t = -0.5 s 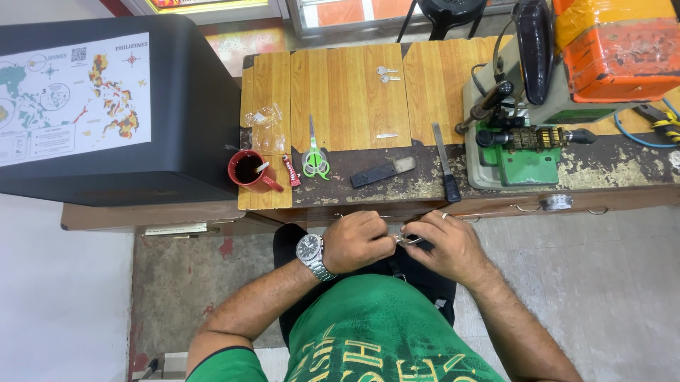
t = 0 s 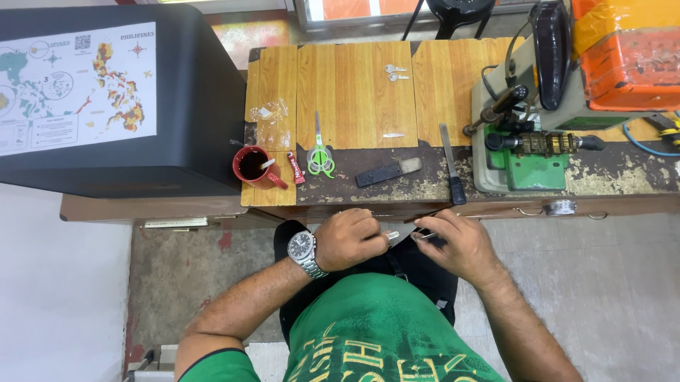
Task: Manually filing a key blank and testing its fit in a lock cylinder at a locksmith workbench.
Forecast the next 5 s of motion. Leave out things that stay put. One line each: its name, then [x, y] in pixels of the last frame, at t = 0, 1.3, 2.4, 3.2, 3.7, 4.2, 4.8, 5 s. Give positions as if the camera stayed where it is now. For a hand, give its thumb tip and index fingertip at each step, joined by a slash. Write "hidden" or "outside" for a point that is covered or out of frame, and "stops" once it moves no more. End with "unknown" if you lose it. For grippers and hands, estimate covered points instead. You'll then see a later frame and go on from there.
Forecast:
slim silver key blank: [391, 236] [381, 238] [379, 241] [380, 244] [382, 248] stops
round silver-rimmed lock cylinder: [423, 236] [406, 238] [412, 244] [414, 248] stops
left hand: [390, 239]/[378, 242] [389, 237]/[387, 233] [392, 245]/[394, 240] [396, 246]/[396, 242] stops
right hand: [415, 237]/[417, 222] [401, 247]/[395, 221] [397, 262]/[397, 221] [400, 260]/[400, 227] [400, 261]/[399, 234] [396, 262]/[396, 236] [399, 260]/[400, 232] [400, 261]/[401, 233]

